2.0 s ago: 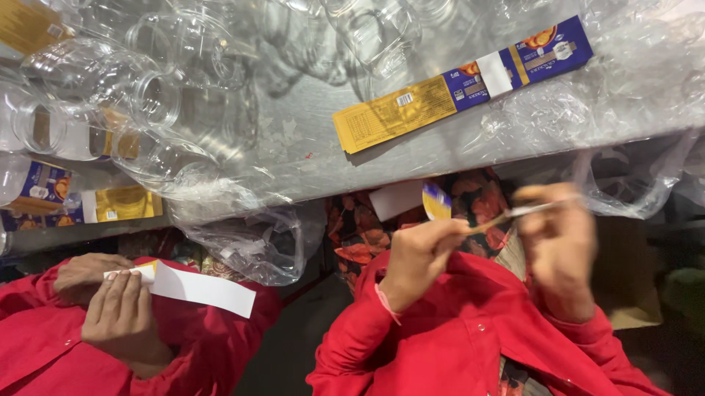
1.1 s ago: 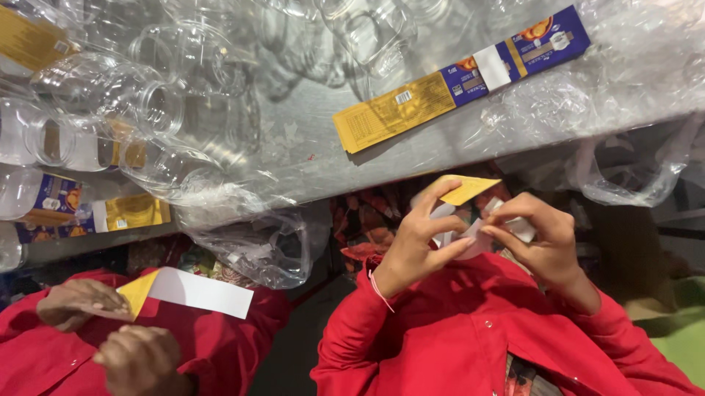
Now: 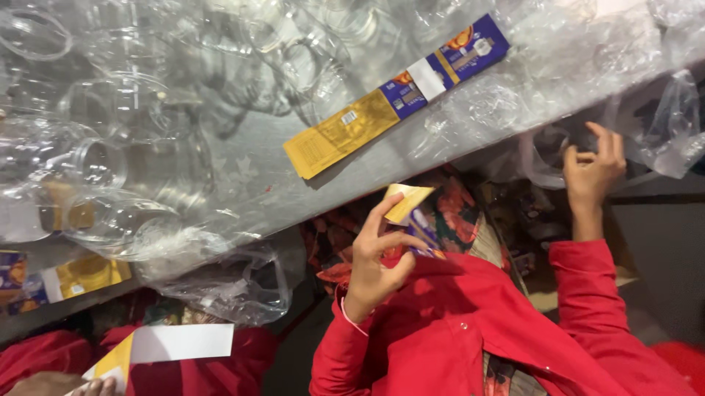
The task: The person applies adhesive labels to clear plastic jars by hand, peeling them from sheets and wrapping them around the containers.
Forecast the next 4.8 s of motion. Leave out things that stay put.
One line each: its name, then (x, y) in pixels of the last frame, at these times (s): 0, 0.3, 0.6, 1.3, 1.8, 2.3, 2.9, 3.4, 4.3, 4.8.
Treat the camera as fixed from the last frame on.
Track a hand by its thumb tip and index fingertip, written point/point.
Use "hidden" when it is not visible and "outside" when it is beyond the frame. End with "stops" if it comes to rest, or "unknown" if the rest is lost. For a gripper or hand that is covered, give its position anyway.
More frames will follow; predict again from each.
purple and yellow label: (412, 215) (436, 233) (429, 230) (549, 178) (634, 230) (475, 333) (483, 329) (450, 184) (497, 229) hidden
clear plastic jar: hidden hidden hidden hidden (476, 254) (456, 293) (459, 300) (440, 180) (473, 223) hidden
left hand: (411, 255)/(424, 243) (420, 258)/(438, 243) (421, 254)/(440, 240) outside (446, 255)/(424, 221) (445, 330)/(427, 282) (440, 329)/(429, 290) (425, 241)/(380, 222) (451, 243)/(422, 216) (331, 163)/(322, 165)
right hand: (568, 153)/(586, 127) (561, 146)/(563, 149) (598, 136)/(571, 146) (584, 174)/(578, 172) (652, 203)/(658, 194) (497, 317)/(497, 264) (504, 295)/(502, 273) (473, 270)/(498, 236) (492, 259)/(498, 193) (536, 221)/(541, 188)

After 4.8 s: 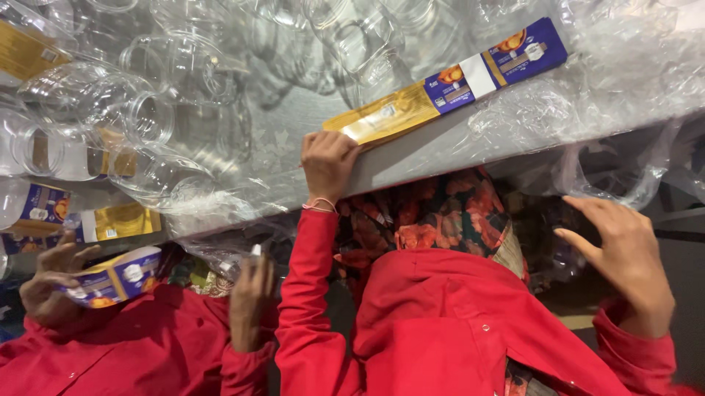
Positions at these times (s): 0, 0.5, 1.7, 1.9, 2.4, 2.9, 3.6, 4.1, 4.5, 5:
purple and yellow label: (441, 92) (358, 89) (440, 225) (371, 258) (453, 202) (454, 203) (459, 203) (466, 209) (449, 215) (455, 217)
left hand: (358, 147)/(349, 148) (328, 188)/(320, 176) (439, 245)/(451, 238) (354, 264)/(308, 238) (460, 246)/(458, 232) (464, 243)/(465, 234) (466, 252)/(468, 241) (463, 249)/(466, 239) (438, 244)/(450, 236) (443, 242)/(459, 235)
right hand: (561, 231)/(572, 198) (533, 224)/(543, 190) (528, 247)/(522, 219) (456, 227)/(466, 192) (474, 238)/(484, 221) (480, 237)/(481, 230) (480, 243)/(482, 233) (571, 195)/(561, 204) (613, 161)/(632, 139) (607, 157)/(635, 143)

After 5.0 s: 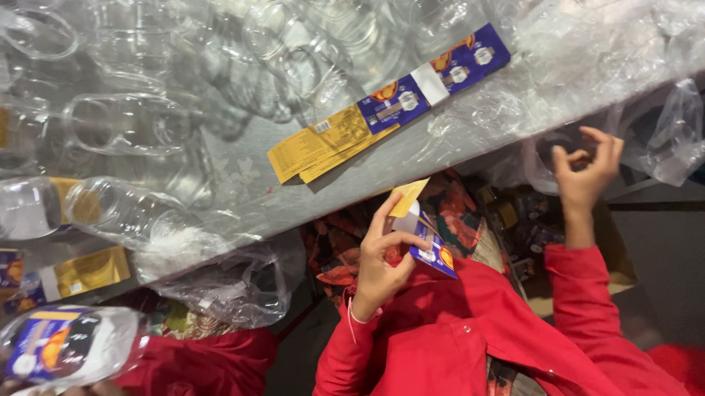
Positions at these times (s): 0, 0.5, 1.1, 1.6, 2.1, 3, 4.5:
purple and yellow label: (421, 228) (464, 183) (519, 180) (573, 242) (489, 328) (436, 194) hidden
clear plastic jar: hidden hidden (297, 83) (454, 301) (462, 311) (430, 189) hidden
purple and yellow label: (389, 106) (389, 106) (389, 106) (389, 106) (389, 106) (389, 106) (327, 119)
left hand: (415, 252)/(427, 244) (338, 188)/(316, 162) (295, 70)/(273, 62) (444, 319)/(419, 283) (450, 337)/(420, 303) (418, 239)/(385, 225) (212, 185)/(212, 182)
right hand: (555, 148)/(577, 131) (506, 184)/(503, 181) (557, 177)/(554, 177) (511, 294)/(507, 255) (516, 305)/(516, 266) (472, 247)/(474, 240) (523, 226)/(520, 193)

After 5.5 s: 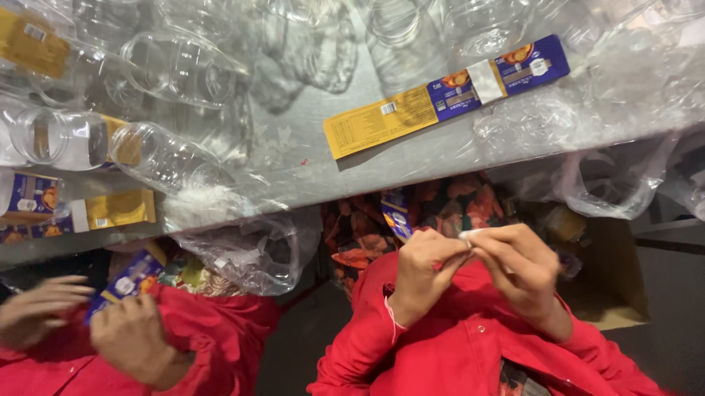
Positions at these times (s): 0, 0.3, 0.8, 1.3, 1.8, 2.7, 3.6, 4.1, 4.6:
purple and yellow label: (413, 223) (412, 226) (392, 216) (471, 203) (479, 212) (500, 237) (597, 216) (557, 308) (530, 333)
left hand: (466, 254)/(465, 246) (461, 249)/(464, 244) (342, 255)/(279, 234) (470, 248)/(469, 235) (475, 247)/(476, 237) (478, 254)/(495, 249) outside (487, 295)/(475, 255) (483, 328)/(470, 290)
right hand: (479, 250)/(484, 239) (493, 218)/(486, 228) (465, 222)/(474, 198) (486, 240)/(493, 224) (486, 229)/(483, 227) (553, 216)/(559, 183) (678, 213)/(672, 205) (549, 308)/(558, 264) (557, 321)/(561, 272)

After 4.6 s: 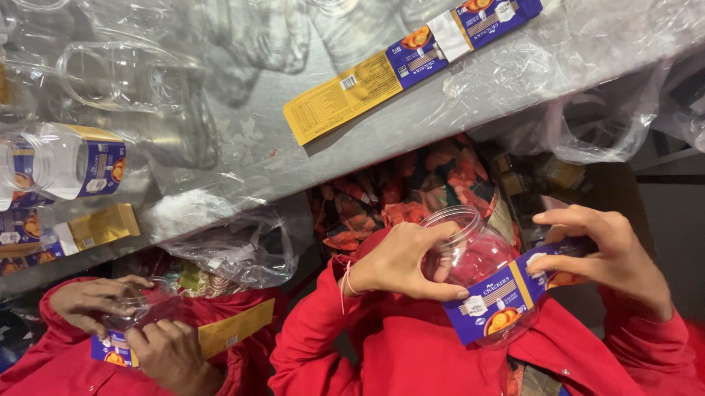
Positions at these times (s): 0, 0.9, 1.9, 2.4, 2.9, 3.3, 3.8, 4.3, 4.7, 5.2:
purple and yellow label: (507, 295) (471, 143) (588, 187) hidden hidden hidden hidden hidden hidden hidden
clear plastic jar: (480, 275) (460, 144) (591, 190) hidden hidden hidden hidden hidden hidden hidden
purple and yellow label: (410, 61) (410, 61) (410, 61) (401, 59) (262, 96) (376, 195) (398, 209) (425, 196) (368, 190) (413, 172)
left hand: (462, 296)/(447, 260) (447, 192)/(416, 174) (318, 130)/(310, 114) (301, 118)/(296, 117) (194, 122)/(180, 126) (455, 210)/(451, 161) (450, 229)/(452, 219) (418, 228)/(425, 218) (372, 209)/(311, 181) (438, 218)/(435, 207)
right hand: (540, 276)/(540, 227) (477, 220)/(495, 194) (587, 185)/(606, 164) (555, 172)/(568, 151) (559, 168)/(573, 152) (460, 208)/(470, 177) (455, 222)/(458, 211) (465, 224)/(471, 189) (454, 196)/(469, 153) (451, 208)/(452, 198)

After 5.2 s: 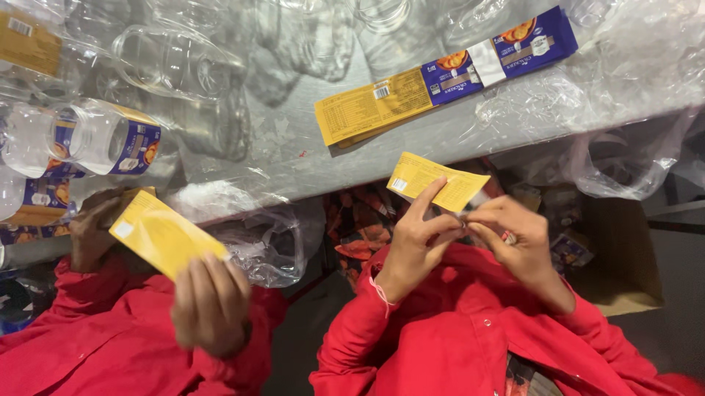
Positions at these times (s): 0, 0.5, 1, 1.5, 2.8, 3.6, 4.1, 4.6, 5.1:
purple and yellow label: (441, 187) (451, 185) (462, 188) (449, 205) (608, 194) (512, 325) (512, 324) (503, 169) (494, 195)
clear plastic jar: hidden hidden hidden hidden hidden (504, 294) (502, 296) (491, 161) (487, 195)
left hand: (459, 235)/(457, 224) (470, 245)/(475, 235) (474, 243)/(483, 239) (445, 242)/(455, 235) outside (486, 315)/(471, 270) (467, 315)/(476, 269) (477, 218)/(437, 187) (463, 234)/(437, 202)
right hand: (471, 227)/(474, 217) (488, 241)/(485, 233) (496, 240)/(495, 238) (643, 145)/(641, 143) (670, 190)/(650, 207) (537, 313)/(552, 274) (547, 301)/(545, 279) (509, 254)/(542, 228) (495, 230)/(527, 212)

